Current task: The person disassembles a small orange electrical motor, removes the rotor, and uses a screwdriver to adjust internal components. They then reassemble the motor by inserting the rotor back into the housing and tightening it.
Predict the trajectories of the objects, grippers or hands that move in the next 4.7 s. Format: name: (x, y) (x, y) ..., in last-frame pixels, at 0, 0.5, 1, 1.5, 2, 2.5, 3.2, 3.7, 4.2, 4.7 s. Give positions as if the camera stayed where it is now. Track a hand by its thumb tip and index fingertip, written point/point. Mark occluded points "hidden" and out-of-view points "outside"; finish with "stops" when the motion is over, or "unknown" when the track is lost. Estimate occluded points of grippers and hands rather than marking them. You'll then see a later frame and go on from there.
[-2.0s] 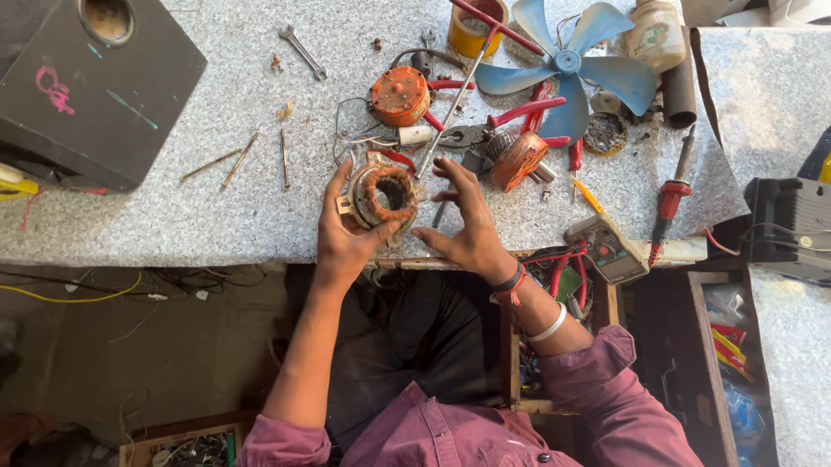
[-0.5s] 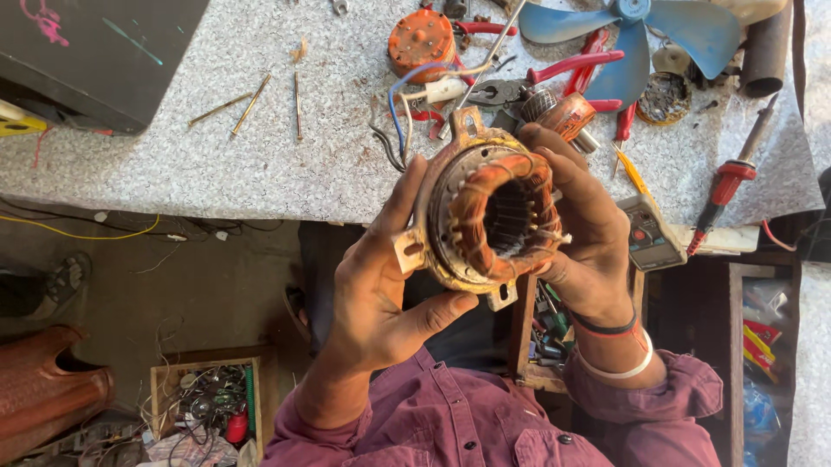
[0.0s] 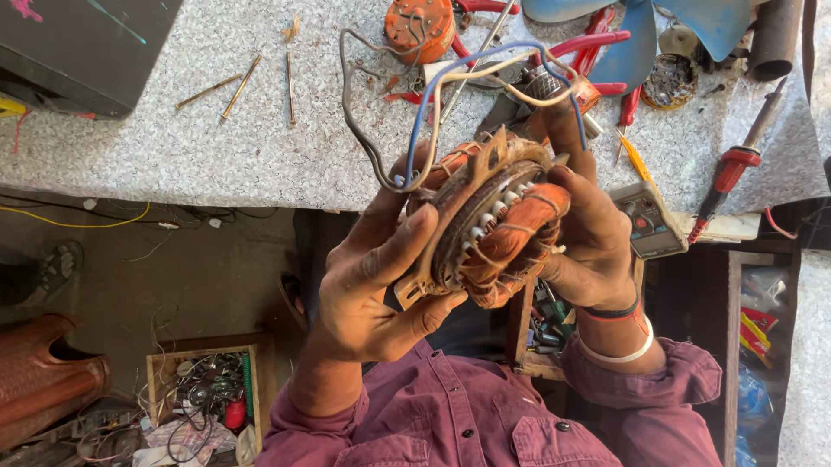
copper-wound motor stator with wires: (487, 218) (478, 226) (393, 186) (206, 81) (199, 82) stops
orange motor housing with rotor: (571, 96) (571, 96) (571, 96) (562, 109) (547, 103) (475, 116) (476, 97) (463, 115) (455, 123) (453, 127)
left hand: (463, 293)/(432, 214) (432, 279)/(400, 211) (344, 201)/(342, 149) (201, 92)/(166, 69) (364, 111)/(320, 78) (467, 157)/(452, 102) (458, 162)/(428, 72) (460, 184)/(442, 85) (457, 185)/(436, 99) (457, 184)/(433, 107)
right hand: (532, 268)/(558, 173) (509, 273)/(540, 201) (481, 223)/(476, 161) (533, 151)/(595, 65) (570, 130)/(556, 67) (503, 132)/(492, 75) (497, 113)/(493, 75) (461, 161)/(476, 87) (459, 171)/(471, 98) (460, 175)/(473, 104)

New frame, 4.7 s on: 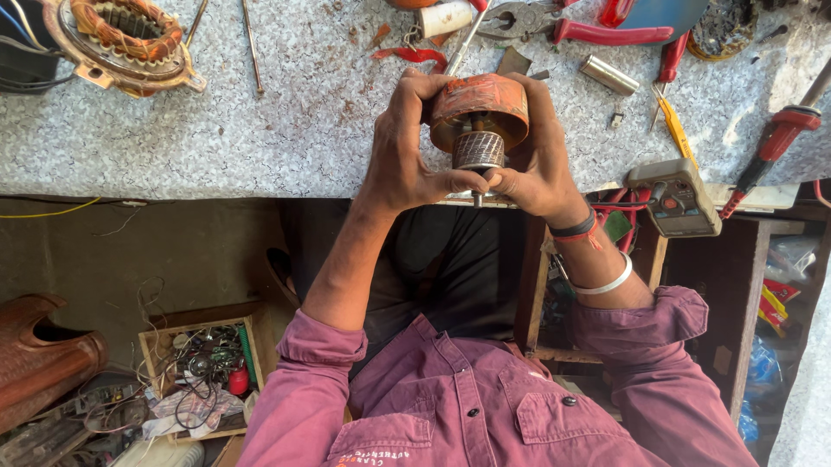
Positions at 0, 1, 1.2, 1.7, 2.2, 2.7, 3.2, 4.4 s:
orange motor housing with rotor: (479, 119) (324, 70) (328, 87) (300, 85) (336, 76) (350, 92) (350, 94) (340, 99)
small dark sandpaper piece: (513, 62) (513, 62) (513, 62) (513, 62) (499, 79) (466, 89) (450, 109) (416, 105)
short curved grey tube: hidden (491, 105) (490, 104) (539, 118) stops
left hand: (484, 194)/(448, 87) (317, 112)/(306, 27) (330, 127)/(325, 41) (297, 81)/(250, 28) (374, 75)/(289, 35) (384, 92)/(323, 65) (382, 99)/(326, 36) (364, 104)/(343, 68)
right hand: (490, 186)/(499, 79) (563, 99)/(556, 77) (545, 96)/(544, 78) (467, 115)/(480, 85) (477, 113)/(489, 70) (460, 105)/(458, 99) (441, 134)/(436, 114) (363, 141)/(360, 134)

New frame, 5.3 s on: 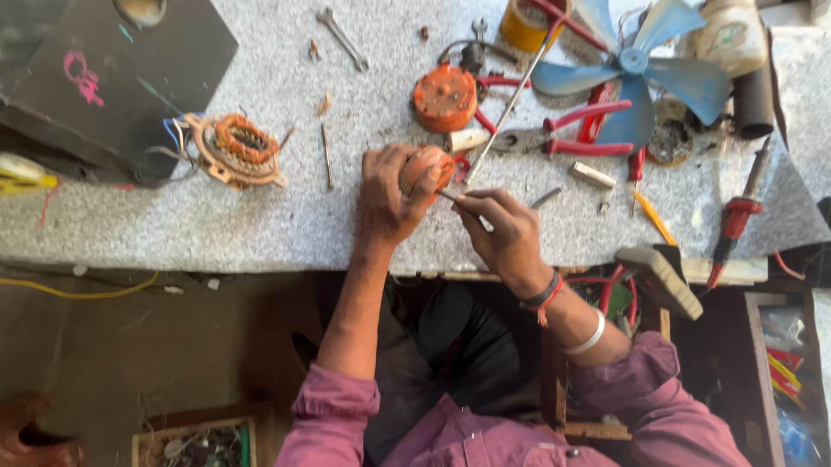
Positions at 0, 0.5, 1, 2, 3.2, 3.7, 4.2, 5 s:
orange motor housing with rotor: (426, 171) (434, 172) (439, 175) (444, 179) (452, 179) stops
small dark sandpaper piece: (465, 204) (462, 191) (469, 198) (471, 204) (478, 203) (482, 201) (479, 202) hidden
grey multimeter: (660, 280) (658, 284) (639, 295) (627, 294) stops
left hand: (438, 169)/(425, 153) (446, 170)/(430, 151) (452, 173)/(436, 153) (457, 177)/(438, 162) (464, 177)/(443, 163) stops
right hand: (458, 206)/(460, 199) (453, 206)/(452, 196) (457, 207)/(458, 199) (462, 210)/(463, 202) (470, 211)/(473, 201) (475, 212)/(479, 204) (464, 205)/(479, 200) (463, 208)/(469, 198)

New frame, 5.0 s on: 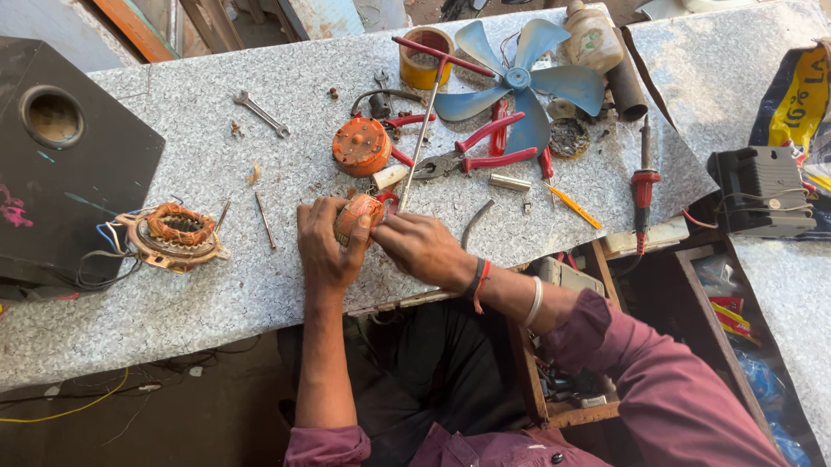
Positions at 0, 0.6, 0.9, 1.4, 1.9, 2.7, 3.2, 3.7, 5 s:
orange motor housing with rotor: (358, 218) (356, 220) (357, 220) (357, 221) (352, 222) (331, 234) (334, 234) (334, 236) (343, 228)
small dark sandpaper piece: hidden hidden (389, 254) (389, 255) (377, 249) (366, 254) (363, 265) (367, 260) (382, 254)
left hand: (367, 216)/(350, 209) (366, 217)/(349, 210) (367, 217)/(349, 209) (367, 219)/(348, 210) (363, 219)/(343, 210) (342, 238)/(322, 225) (344, 237)/(325, 225) (345, 238)/(327, 228) (355, 228)/(337, 221)
right hand: (374, 241)/(377, 230) (378, 246)/(375, 236) (371, 233)/(379, 236) (370, 233)/(379, 238) (368, 241)/(378, 235) (357, 237)/(367, 250) (352, 248)/(366, 261) (357, 252)/(360, 253) (370, 254)/(375, 253)

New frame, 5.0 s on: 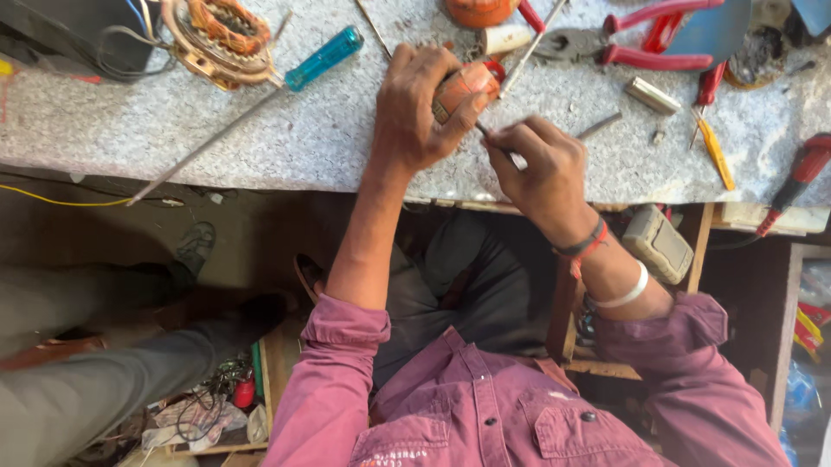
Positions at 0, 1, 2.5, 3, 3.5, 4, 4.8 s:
orange motor housing with rotor: (465, 92) (505, 97) (476, 93) (472, 91) (469, 86) (460, 90) (594, 79)
small dark sandpaper piece: (501, 145) (547, 152) (515, 143) (497, 137) (545, 144) (533, 145) hidden
left hand: (484, 96)/(458, 79) (524, 99)/(494, 73) (493, 96)/(466, 77) (490, 94)/(460, 77) (486, 84)/(461, 72) (471, 74)/(451, 68) (537, 76)/(574, 61)
right hand: (485, 140)/(493, 141) (521, 148)/(531, 143) (493, 139)/(506, 135) (487, 134)/(495, 128) (530, 140)/(542, 131) (517, 134)/(526, 131) (550, 140)/(604, 87)

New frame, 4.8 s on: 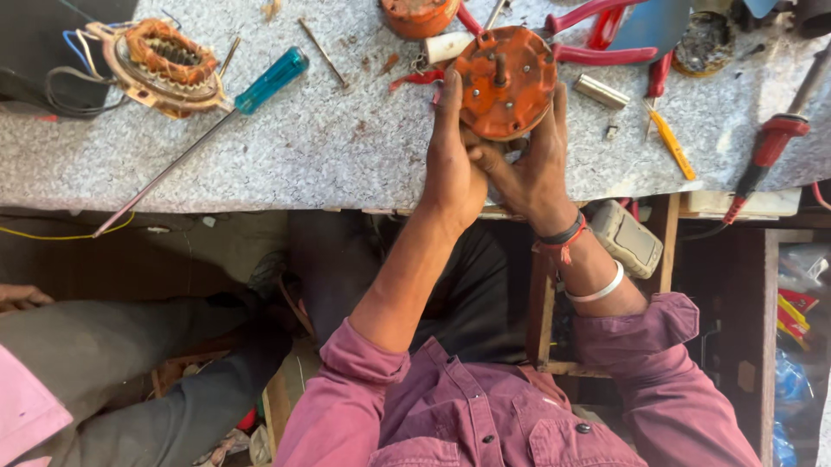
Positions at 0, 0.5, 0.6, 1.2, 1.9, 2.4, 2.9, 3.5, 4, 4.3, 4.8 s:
orange motor housing with rotor: (503, 83) (466, 105) (462, 106) (456, 109) (462, 108) (456, 110) stops
left hand: (444, 84)/(488, 67) (465, 114)/(453, 54) (453, 115)/(454, 59) (420, 92)/(464, 76) (426, 92)/(470, 73) (422, 96)/(463, 75) (423, 96)/(463, 77) (422, 96)/(462, 77) (422, 97)/(463, 76) (427, 108)/(461, 75) (469, 140)/(439, 66)
right hand: (465, 146)/(513, 89) (452, 161)/(487, 97) (451, 162)/(482, 97) (455, 148)/(479, 92) (458, 152)/(488, 93) (455, 151)/(482, 94) (455, 151)/(480, 94) (453, 151)/(479, 94) (455, 148)/(478, 93) (455, 149)/(477, 94) (455, 138)/(473, 93)

